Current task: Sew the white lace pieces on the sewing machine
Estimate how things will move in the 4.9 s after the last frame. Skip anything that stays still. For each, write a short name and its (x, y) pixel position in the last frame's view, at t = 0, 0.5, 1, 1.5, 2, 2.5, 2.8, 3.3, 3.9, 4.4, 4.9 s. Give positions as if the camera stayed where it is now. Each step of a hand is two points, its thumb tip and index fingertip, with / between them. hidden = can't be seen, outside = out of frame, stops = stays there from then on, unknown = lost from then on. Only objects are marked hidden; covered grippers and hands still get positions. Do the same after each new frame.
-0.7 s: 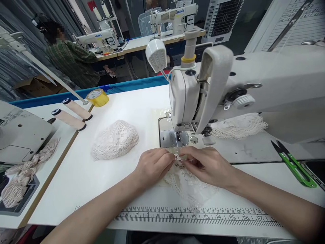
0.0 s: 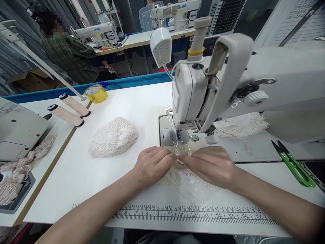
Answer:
white lace piece: (190, 182) (191, 185) (203, 178) (201, 174) (197, 174) (197, 168) (197, 166) (195, 160) (192, 153) (190, 148) (189, 145)
left hand: (173, 156)/(175, 160) (183, 167)/(184, 171) (182, 159)/(184, 156) (183, 163)/(186, 153) (181, 158)/(186, 149) (182, 158)/(185, 147) (181, 158)/(185, 146) (182, 157)/(185, 145) (184, 157)/(184, 143) (181, 149)/(184, 145) (179, 155)/(185, 151)
right hand: (189, 160)/(179, 161) (191, 172)/(186, 177) (183, 146)/(181, 148) (186, 145)/(180, 138) (190, 149)/(185, 141) (189, 146)/(188, 140) (190, 144)/(192, 146) (189, 143)/(190, 141) (189, 145)/(189, 136) (194, 144)/(190, 143) (195, 150)/(188, 152)

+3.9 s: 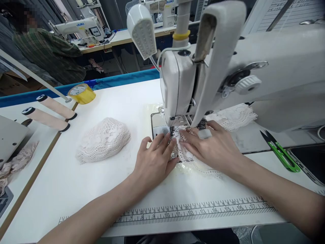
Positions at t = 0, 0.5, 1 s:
white lace piece: (186, 149) (183, 145) (182, 141)
left hand: (178, 154)/(177, 139) (174, 146)/(177, 142) (173, 152)/(179, 148)
right hand: (182, 141)/(182, 132) (187, 140)/(183, 139) (188, 146)/(181, 148)

